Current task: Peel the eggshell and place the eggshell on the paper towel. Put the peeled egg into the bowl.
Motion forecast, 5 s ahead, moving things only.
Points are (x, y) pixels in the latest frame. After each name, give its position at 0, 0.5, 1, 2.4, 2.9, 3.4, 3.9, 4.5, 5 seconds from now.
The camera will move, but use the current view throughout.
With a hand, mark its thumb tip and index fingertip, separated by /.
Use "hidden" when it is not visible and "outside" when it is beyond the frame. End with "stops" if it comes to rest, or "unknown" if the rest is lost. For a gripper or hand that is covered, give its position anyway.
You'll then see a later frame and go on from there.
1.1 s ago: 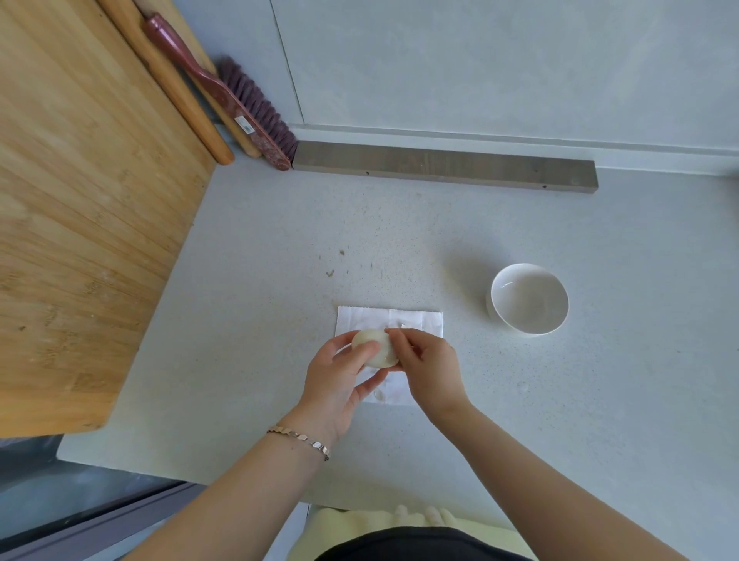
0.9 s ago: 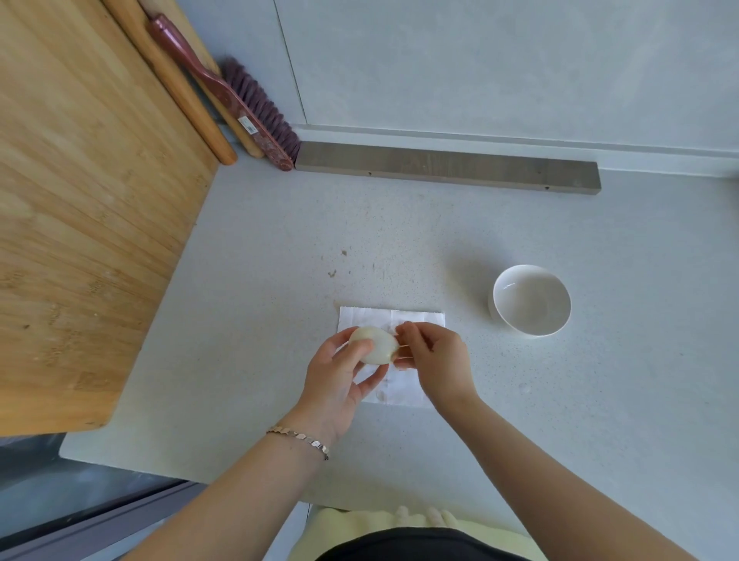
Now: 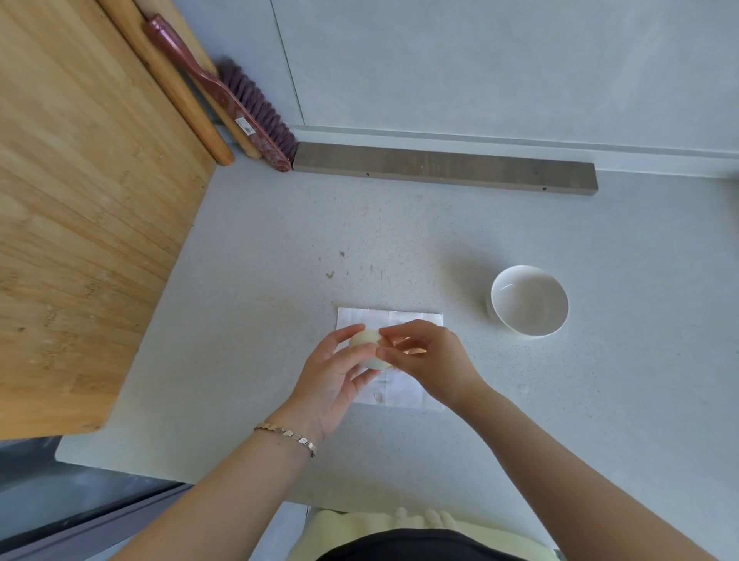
boiled egg: (369, 347) (366, 346) (368, 341) (362, 351) (360, 352) (353, 343) (384, 345) (524, 304) (512, 291)
left hand: (376, 345)/(369, 324) (367, 344)/(360, 328) (370, 344)/(364, 322) (366, 347)/(357, 334) (368, 350)/(360, 334) (349, 337)/(354, 337) (383, 337)/(384, 335) (536, 311)/(530, 281) (438, 304)/(442, 289)
right hand: (375, 347)/(375, 330) (403, 336)/(393, 333) (389, 335)/(388, 327) (393, 334)/(387, 333) (374, 352)/(371, 340) (396, 347)/(390, 329) (408, 350)/(407, 347) (532, 356)/(529, 362) (450, 381)/(449, 369)

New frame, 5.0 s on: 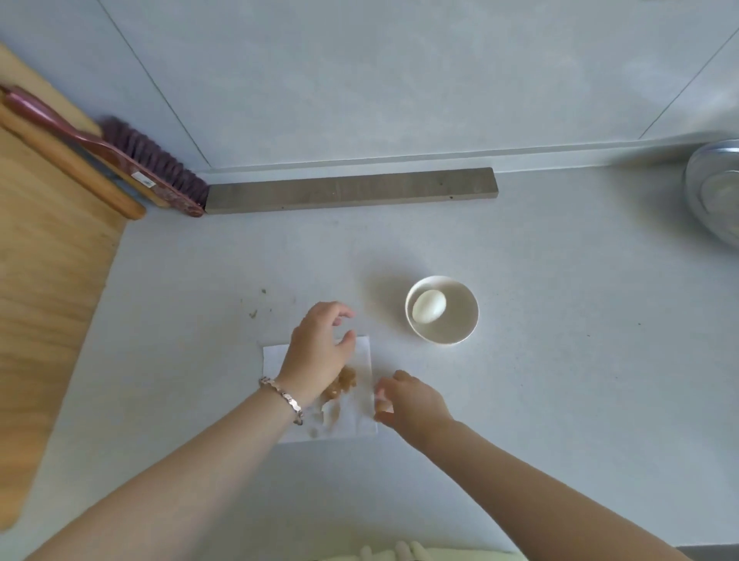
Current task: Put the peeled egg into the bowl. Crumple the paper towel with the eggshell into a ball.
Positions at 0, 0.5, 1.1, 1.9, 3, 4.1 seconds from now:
white paper towel: (329, 399) (329, 399) (296, 399) (312, 367) (314, 374) (315, 378)
brown eggshell pieces: (342, 382) (329, 384) (326, 383) hidden hidden hidden
left hand: (349, 330)/(353, 314) (269, 414)/(260, 396) (277, 410)/(276, 394) (320, 393)/(310, 354) (330, 394)/(334, 360) (319, 364)/(323, 369)
right hand: (376, 403)/(377, 390) (319, 387)/(312, 385) (347, 441)/(347, 401) (338, 363)/(362, 336) (323, 374)/(323, 357) (337, 364)/(327, 358)

